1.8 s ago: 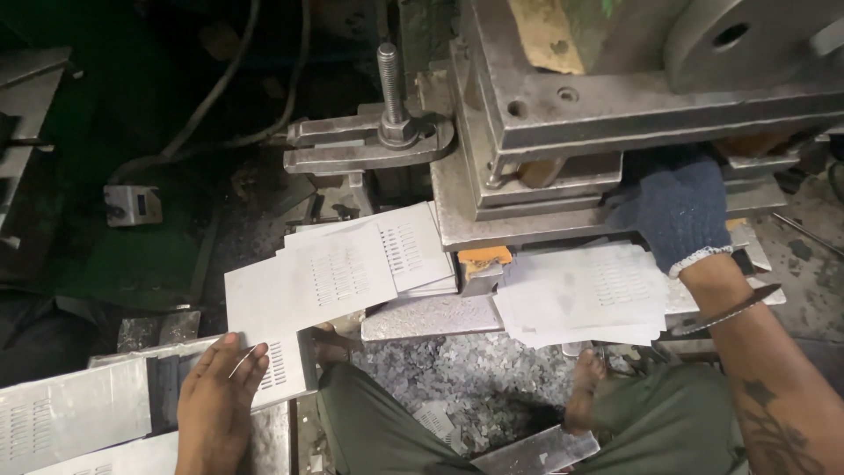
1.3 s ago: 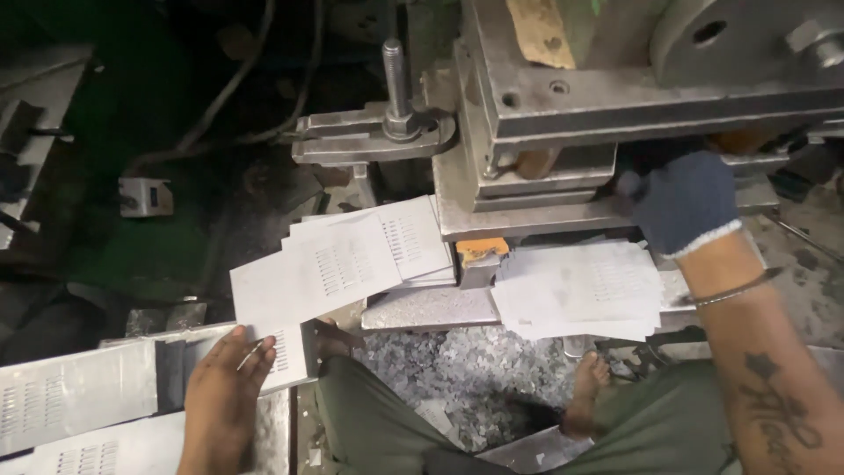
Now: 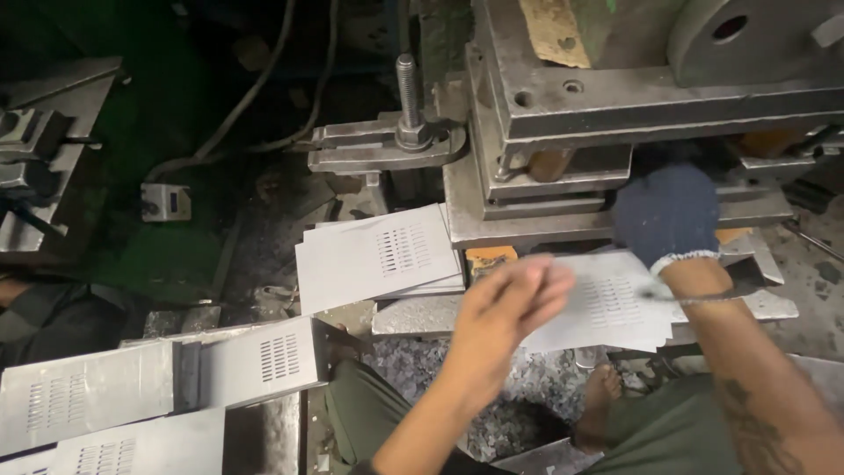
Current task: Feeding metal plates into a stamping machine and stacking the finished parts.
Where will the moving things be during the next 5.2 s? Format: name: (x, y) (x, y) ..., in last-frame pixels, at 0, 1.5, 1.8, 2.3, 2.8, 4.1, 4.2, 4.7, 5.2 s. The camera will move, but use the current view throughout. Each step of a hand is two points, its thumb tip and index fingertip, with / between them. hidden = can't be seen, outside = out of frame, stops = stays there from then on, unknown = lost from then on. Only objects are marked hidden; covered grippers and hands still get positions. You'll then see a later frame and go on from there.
slotted metal plate: hidden hidden (616, 262) (586, 300) (586, 300) (586, 300) (586, 300) hidden hidden
slotted metal plate: (377, 257) (366, 265) (353, 265) (329, 290) (652, 177) hidden hidden (621, 298) (613, 300)
slotted metal plate: hidden hidden hidden (395, 236) (395, 236) (364, 262) (367, 264) (326, 296) (643, 210)
left hand: (525, 270)/(544, 259) (287, 292)/(298, 305) (283, 306)/(294, 318) (228, 328)/(247, 333) (530, 220)/(561, 226) (296, 317)/(306, 317) (296, 319)/(308, 316) (239, 348)/(249, 341) (502, 266)/(517, 267)
right hand: (623, 206)/(638, 214) (627, 196)/(652, 213) (644, 340)/(627, 323) (623, 345)/(604, 349) (639, 210)/(626, 205) (648, 211)/(647, 212) (630, 204)/(644, 209) (647, 355)/(626, 354) (625, 285)/(605, 278)

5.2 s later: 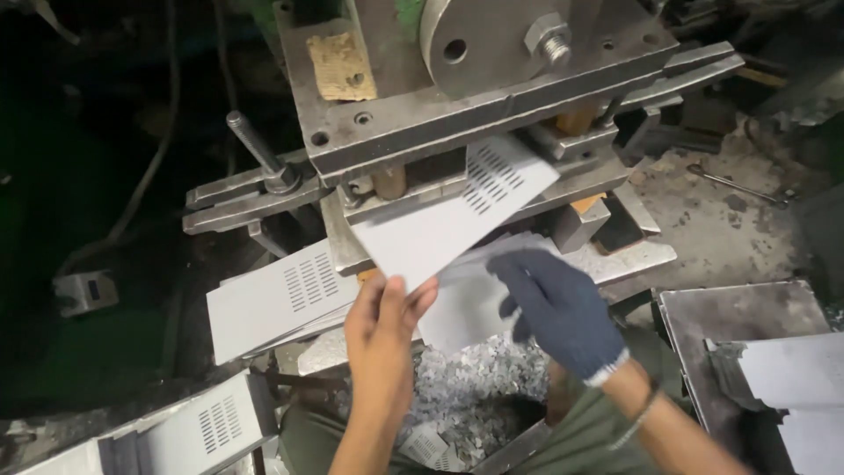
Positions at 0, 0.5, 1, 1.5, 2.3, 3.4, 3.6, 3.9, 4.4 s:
slotted metal plate: (455, 214) hidden hidden hidden (502, 281) (484, 288) stops
slotted metal plate: (283, 301) (283, 301) (283, 301) (265, 296) (217, 357) (450, 205) (460, 185) (443, 216) (453, 213)
left hand: (391, 285)/(412, 280) (398, 292)/(416, 277) (194, 340)/(174, 344) (205, 344)/(214, 347) (141, 437)/(165, 423) (453, 241)/(460, 248) (425, 241)/(440, 240) (418, 327)/(435, 320) (340, 427)/(355, 415)
right hand: (503, 272)/(492, 269) (485, 168)/(495, 181) (494, 175)/(506, 186) (499, 173)/(509, 186) (541, 329)/(526, 316) (513, 203)/(498, 207) (518, 215)/(509, 217) (499, 181)/(507, 192) (510, 215)/(498, 197)

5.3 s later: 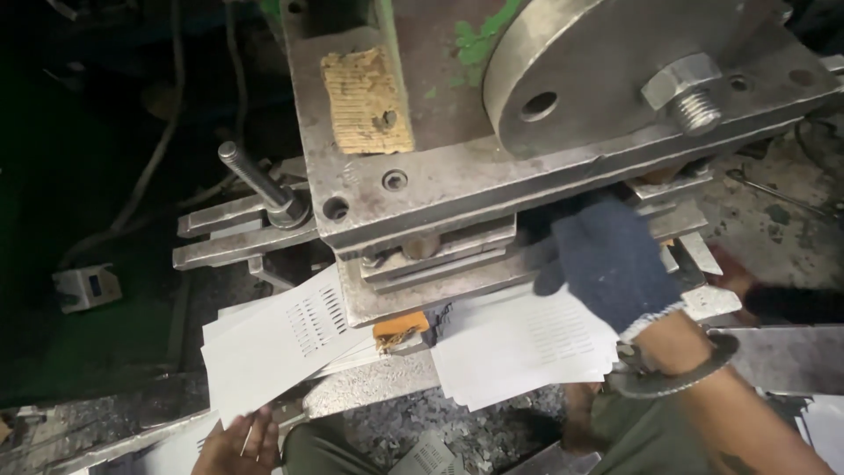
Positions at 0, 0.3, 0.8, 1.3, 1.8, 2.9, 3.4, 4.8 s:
slotted metal plate: hidden hidden hidden hidden (545, 335) (514, 337) stops
slotted metal plate: (280, 344) (280, 341) (284, 344) (256, 361) (187, 411) hidden hidden hidden
left hand: (238, 422)/(237, 404) (213, 422)/(231, 412) (231, 416)/(238, 414) (238, 416)/(248, 409) (181, 467)/(195, 459) (292, 377)/(311, 363) outside outside
right hand: (555, 229)/(540, 243) (543, 226)/(542, 224) (543, 222)/(545, 225) (537, 230)/(564, 235) (575, 399)/(569, 391) (545, 228)/(558, 235) (548, 216)/(554, 224) (539, 213)/(543, 214)

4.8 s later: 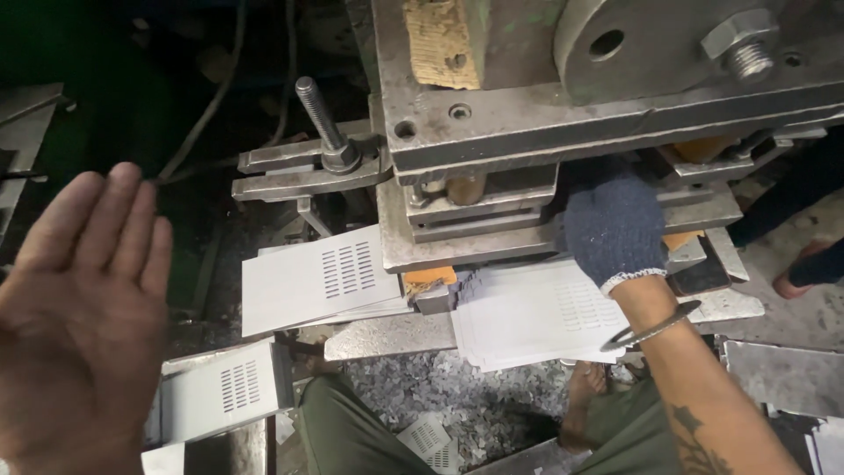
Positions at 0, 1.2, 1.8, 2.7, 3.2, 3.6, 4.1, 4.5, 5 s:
slotted metal plate: (320, 280) (320, 280) (322, 264) (139, 320) (102, 324) (518, 276) (559, 259) hidden hidden
left hand: outside/(89, 184) outside/(79, 200) (258, 286)/(232, 287) outside/(25, 388) outside (368, 293)/(389, 292) (455, 295)/(472, 295) (495, 276)/(519, 265) (250, 308)/(227, 306)
right hand: (581, 194)/(584, 197) (581, 193)/(589, 206) (580, 224)/(584, 227) (595, 353)/(580, 360) (542, 373)/(533, 390) (532, 373)/(512, 354) (568, 327)/(550, 319) (572, 179)/(580, 189) (571, 174)/(580, 186)

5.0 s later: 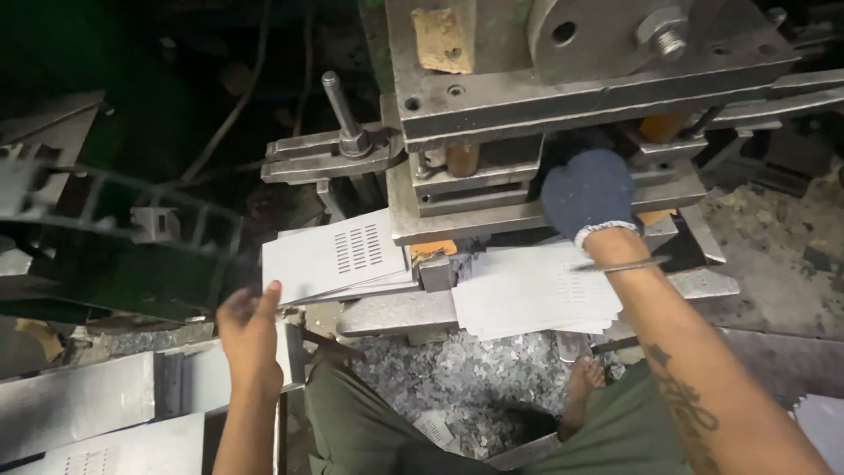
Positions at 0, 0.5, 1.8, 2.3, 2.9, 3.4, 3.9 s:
slotted metal plate: (335, 257) (328, 258) (388, 272) (622, 172) (603, 183) (581, 151) hidden
left hand: (268, 288)/(247, 288) (258, 296)/(264, 302) (282, 322)/(298, 320) (468, 244)/(486, 237) (387, 336)/(400, 332) (363, 356)/(376, 353) (316, 355)/(329, 350)
right hand: (560, 168)/(568, 181) (558, 169)/(565, 180) (571, 329)/(558, 335) (547, 183)/(550, 180) (592, 236)/(580, 221) (581, 214)/(566, 199) (562, 164)/(568, 179)

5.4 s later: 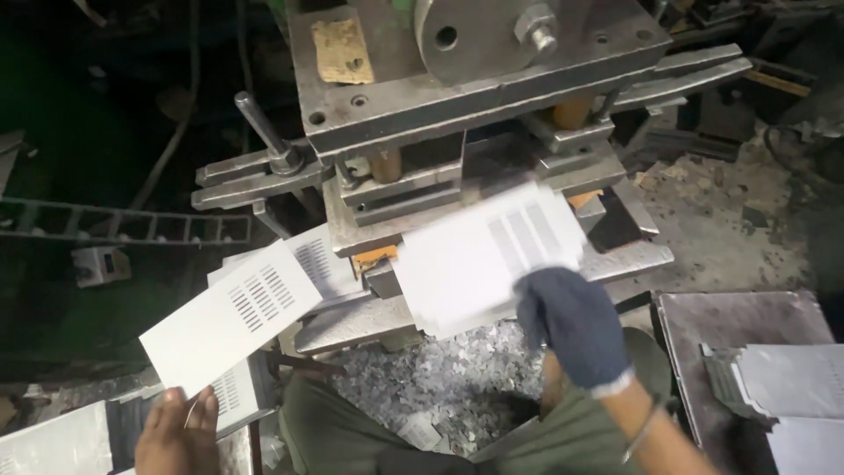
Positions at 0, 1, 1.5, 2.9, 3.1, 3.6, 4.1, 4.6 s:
slotted metal plate: (491, 257) (482, 278) (482, 278) hidden hidden hidden hidden hidden
slotted metal plate: (232, 318) hidden hidden (481, 282) stops
slotted metal plate: (306, 259) (306, 259) (272, 278) (482, 239) (508, 181) hidden hidden hidden
left hand: (171, 393)/(185, 388) (306, 301)/(322, 292) (219, 325)/(221, 330) (369, 277)/(389, 271) (403, 226)/(417, 224) (271, 311)/(281, 303) (207, 323)/(212, 327) (204, 322)/(211, 322)
right hand: (530, 285)/(516, 290) (487, 156)/(499, 171) (489, 160)/(497, 173) (502, 304)/(487, 301) (496, 209)/(488, 216) (490, 154)/(496, 166) stops

